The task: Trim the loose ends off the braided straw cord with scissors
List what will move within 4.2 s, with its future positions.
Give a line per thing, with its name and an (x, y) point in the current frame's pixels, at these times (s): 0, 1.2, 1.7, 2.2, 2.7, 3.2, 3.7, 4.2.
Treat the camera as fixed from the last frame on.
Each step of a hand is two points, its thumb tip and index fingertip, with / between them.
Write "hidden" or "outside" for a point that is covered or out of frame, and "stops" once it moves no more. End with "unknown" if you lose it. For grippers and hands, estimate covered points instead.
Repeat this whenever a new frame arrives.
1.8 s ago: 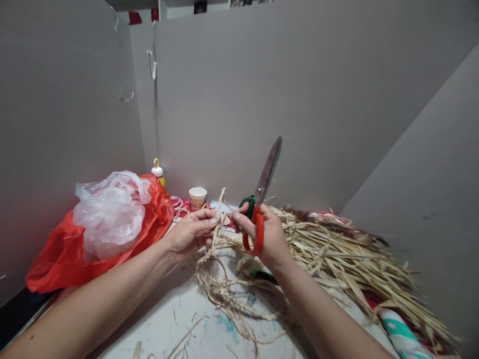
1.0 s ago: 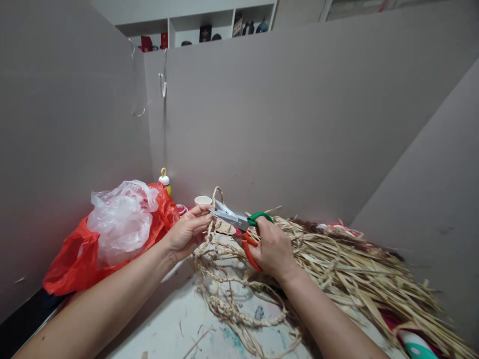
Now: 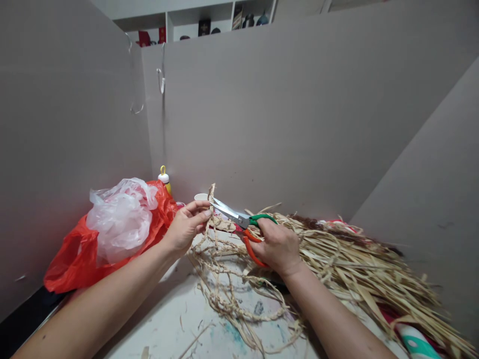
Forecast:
scissors with orange and green handles: (244, 222) (257, 209) (262, 201) (298, 193) (316, 192) (286, 193) (249, 216) (244, 222)
braided straw cord: (208, 257) (207, 259) (219, 267) (221, 264) (225, 265) (222, 258) (215, 255) (208, 259)
left hand: (214, 212)/(212, 206) (219, 217)/(218, 211) (239, 243)/(230, 235) (235, 238)/(233, 240) (237, 242)/(236, 241) (226, 227)/(226, 227) (215, 216)/(213, 213) (213, 213)/(208, 210)
right hand: (241, 232)/(254, 228) (241, 222)/(249, 228) (238, 220)/(246, 218) (263, 206)/(272, 206) (275, 203)/(287, 204) (270, 202)/(272, 212) (242, 229)/(254, 230) (244, 233)/(252, 229)

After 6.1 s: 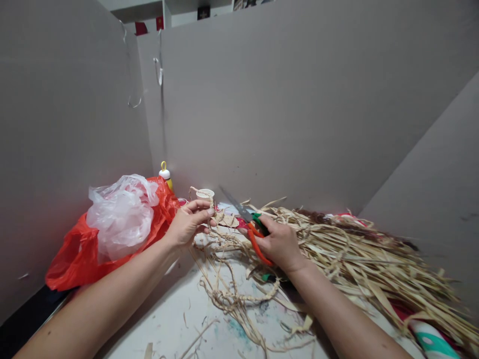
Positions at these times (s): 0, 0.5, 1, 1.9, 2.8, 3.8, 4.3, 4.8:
scissors with orange and green handles: (248, 216) (264, 194) (293, 185) (269, 195) (243, 220) stops
braided straw cord: (210, 258) (220, 264) (221, 261) (208, 258) (209, 259) stops
left hand: (218, 211)/(211, 207) (238, 235)/(238, 231) (239, 234)/(238, 236) (226, 218)/(227, 219) (211, 207)/(211, 206) stops
right hand: (242, 229)/(256, 232) (239, 220)/(247, 215) (257, 206)/(266, 204) (246, 212)/(252, 214) (242, 231)/(254, 227) (242, 232)/(255, 230) stops

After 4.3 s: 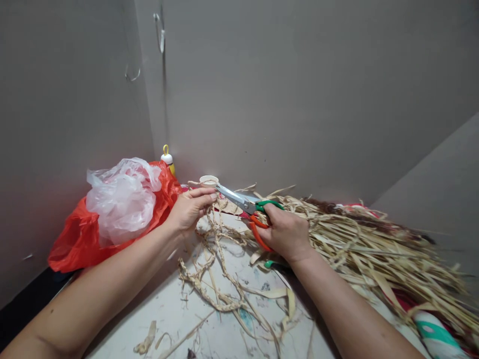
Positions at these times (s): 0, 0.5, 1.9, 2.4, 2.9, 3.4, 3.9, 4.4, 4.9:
scissors with orange and green handles: (249, 207) (247, 208) (249, 208) (246, 209) (270, 197) (271, 184) (315, 172) (312, 176) (309, 179)
braided straw cord: (214, 249) (213, 249) (217, 247) (215, 248) (214, 249) (214, 253) (215, 257) (214, 258) (214, 260)
left hand: (219, 197)/(218, 191) (217, 197)/(216, 191) (217, 198)/(221, 187) (218, 197)/(219, 189) (220, 198)/(219, 190) (244, 222)/(245, 229) (249, 232)/(246, 233) (243, 227)/(238, 229) (247, 229)/(245, 215)
right hand: (248, 219)/(263, 216) (245, 219)/(261, 219) (247, 218)/(260, 217) (244, 219)/(261, 220) (254, 206)/(265, 215) (246, 205)/(254, 206) (269, 193)/(278, 194) (266, 194)/(276, 196) (265, 194)/(274, 198)

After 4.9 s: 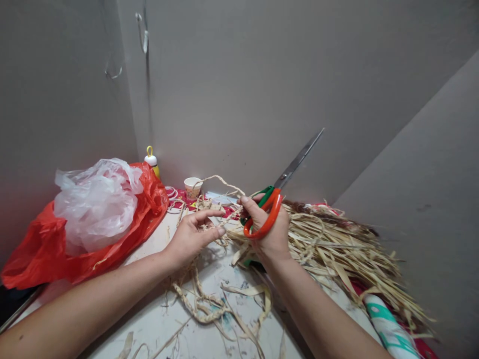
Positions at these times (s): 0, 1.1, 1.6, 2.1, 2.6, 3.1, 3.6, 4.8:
scissors with orange and green handles: (281, 182) (290, 183) (287, 181) (250, 192) (230, 209) (227, 205) (227, 208) (224, 208)
braided straw cord: (195, 263) (204, 255) (200, 262) (183, 243) (165, 240) (166, 240) stops
left hand: (226, 231)/(225, 217) (230, 234)/(235, 234) (232, 236)/(233, 237) (204, 200)/(209, 191) (193, 191)/(199, 183) (194, 192)/(194, 193) (193, 192)/(195, 189) (192, 191)/(196, 185)
right hand: (243, 196)/(252, 200) (251, 192)/(257, 198) (249, 193)/(255, 197) (232, 209)/(242, 213) (228, 221)/(236, 216) (224, 219)/(238, 215) (224, 221)/(238, 217) (221, 222)/(234, 220)

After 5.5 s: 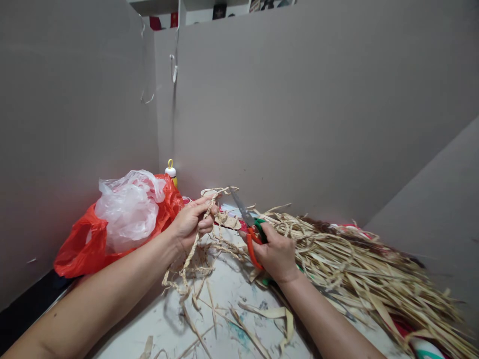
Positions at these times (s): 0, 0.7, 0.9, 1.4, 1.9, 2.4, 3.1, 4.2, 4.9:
scissors with orange and green handles: (249, 219) (273, 203) (274, 202) (281, 200) (277, 193) (280, 176) (300, 233) (286, 254) (239, 217)
braided straw cord: (192, 248) (208, 266) (210, 267) (213, 260) (221, 263) (216, 248) (216, 304) (216, 307) (201, 260)
left hand: (215, 202)/(217, 203) (239, 236)/(242, 233) (240, 235)/(242, 237) (239, 232)/(237, 236) (242, 239)/(235, 241) (218, 217)/(220, 226) (271, 280)/(255, 272) (258, 278)/(250, 281) (215, 216)/(216, 217)
right hand: (243, 232)/(255, 234) (247, 219)/(254, 219) (247, 219)/(257, 218) (251, 217)/(262, 215) (247, 210)/(258, 209) (248, 194)/(262, 194) (273, 249)/(289, 252) (261, 257)/(272, 262) (231, 232)/(239, 233)

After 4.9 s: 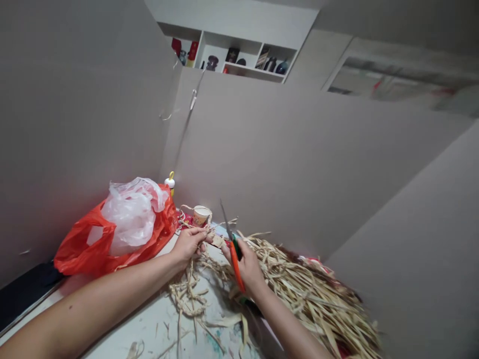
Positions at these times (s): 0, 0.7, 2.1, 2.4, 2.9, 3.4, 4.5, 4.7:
scissors with orange and green handles: (231, 236) (226, 247) (225, 248) (237, 242) (262, 235) (273, 235) (267, 234) (264, 235)
braided straw cord: (192, 271) (192, 267) (192, 272) (194, 272) (208, 275) (207, 265) (214, 273) (211, 271)
left hand: (210, 232)/(210, 233) (208, 228)/(206, 224) (210, 232)/(206, 229) (215, 235)/(211, 232) (231, 255)/(231, 260) (223, 241)/(222, 245) (238, 260)/(236, 257) (233, 255)/(231, 253)
right hand: (222, 248)/(228, 251) (225, 260)/(235, 258) (224, 260)/(238, 265) (229, 254)/(235, 256) (239, 247)/(245, 246) (246, 244)/(252, 244) (243, 244)/(249, 244) (242, 244)/(247, 246)

